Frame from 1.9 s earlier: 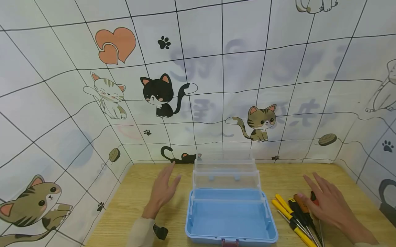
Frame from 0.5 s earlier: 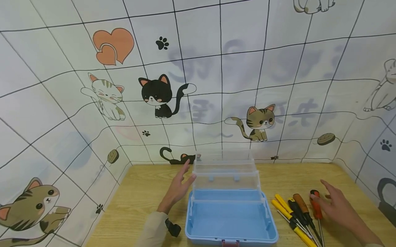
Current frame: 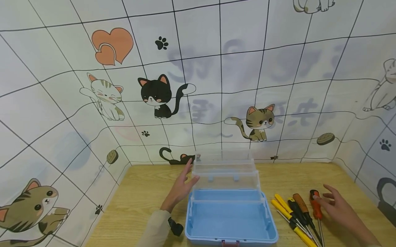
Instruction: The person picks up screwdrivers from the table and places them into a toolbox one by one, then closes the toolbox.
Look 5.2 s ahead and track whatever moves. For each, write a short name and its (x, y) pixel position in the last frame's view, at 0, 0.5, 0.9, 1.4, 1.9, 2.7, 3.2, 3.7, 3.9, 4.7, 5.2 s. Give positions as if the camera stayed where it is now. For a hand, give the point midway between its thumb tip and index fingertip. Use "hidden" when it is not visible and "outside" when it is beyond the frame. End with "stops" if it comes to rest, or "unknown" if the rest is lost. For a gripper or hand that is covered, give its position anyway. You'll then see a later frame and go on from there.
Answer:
red and black handled screwdriver: (317, 209) (317, 209) (317, 209) (317, 209) (318, 209) (320, 208) (322, 207) (321, 205) (320, 203) (317, 198) (315, 196)
right hand: (323, 189) (324, 192) (323, 193) (320, 194) (318, 196) (318, 196) (320, 193) (321, 191) (319, 189) (314, 185) (311, 181)

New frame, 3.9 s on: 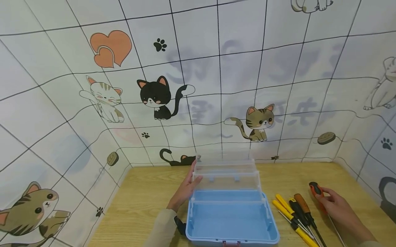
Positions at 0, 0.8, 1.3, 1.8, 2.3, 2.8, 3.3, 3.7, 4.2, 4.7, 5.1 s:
red and black handled screwdriver: (321, 204) (318, 199) (317, 196) (312, 191) (310, 189) (305, 189) (297, 186) (287, 181) (278, 179) (267, 178) (262, 179)
right hand: (320, 189) (315, 185) (312, 181) (309, 177) (307, 176) (301, 176) (294, 175) (287, 175) (278, 174) (269, 175) (263, 176)

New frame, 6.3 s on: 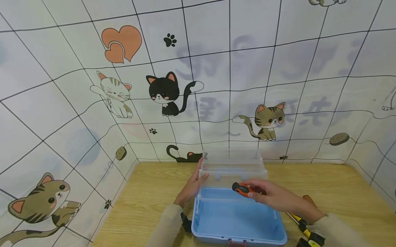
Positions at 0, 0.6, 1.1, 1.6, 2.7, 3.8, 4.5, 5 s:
red and black handled screwdriver: (247, 193) (237, 203) (230, 206) (226, 208) (225, 222) (224, 229) stops
right hand: (247, 190) (236, 202) (228, 205) (223, 209) (223, 223) (224, 229) stops

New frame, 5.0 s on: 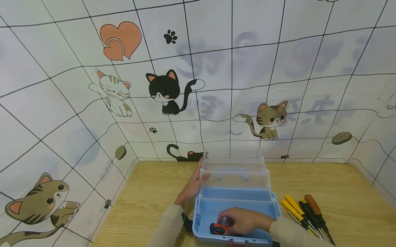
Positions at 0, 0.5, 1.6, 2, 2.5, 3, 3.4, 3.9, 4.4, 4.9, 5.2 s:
right hand: (225, 230) (225, 230) (227, 231) (229, 231) (233, 230) (233, 227) (235, 225) (237, 224) (242, 217) (249, 210) (254, 205)

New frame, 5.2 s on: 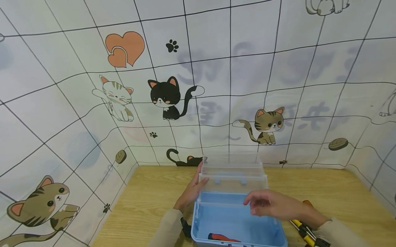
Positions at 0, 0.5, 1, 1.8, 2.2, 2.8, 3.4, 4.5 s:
right hand: (252, 208) (262, 201) (275, 196) (290, 192) (298, 190) (310, 191) (317, 196) (315, 202)

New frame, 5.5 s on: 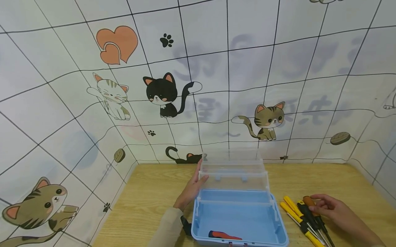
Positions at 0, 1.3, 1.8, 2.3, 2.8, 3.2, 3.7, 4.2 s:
brown handled screwdriver: (316, 212) (317, 208) (321, 205) (321, 205) (321, 205) (322, 203) (323, 202) (325, 201)
right hand: (313, 201) (312, 200) (318, 196) (318, 195) (317, 196) (317, 194) (320, 193) (321, 193)

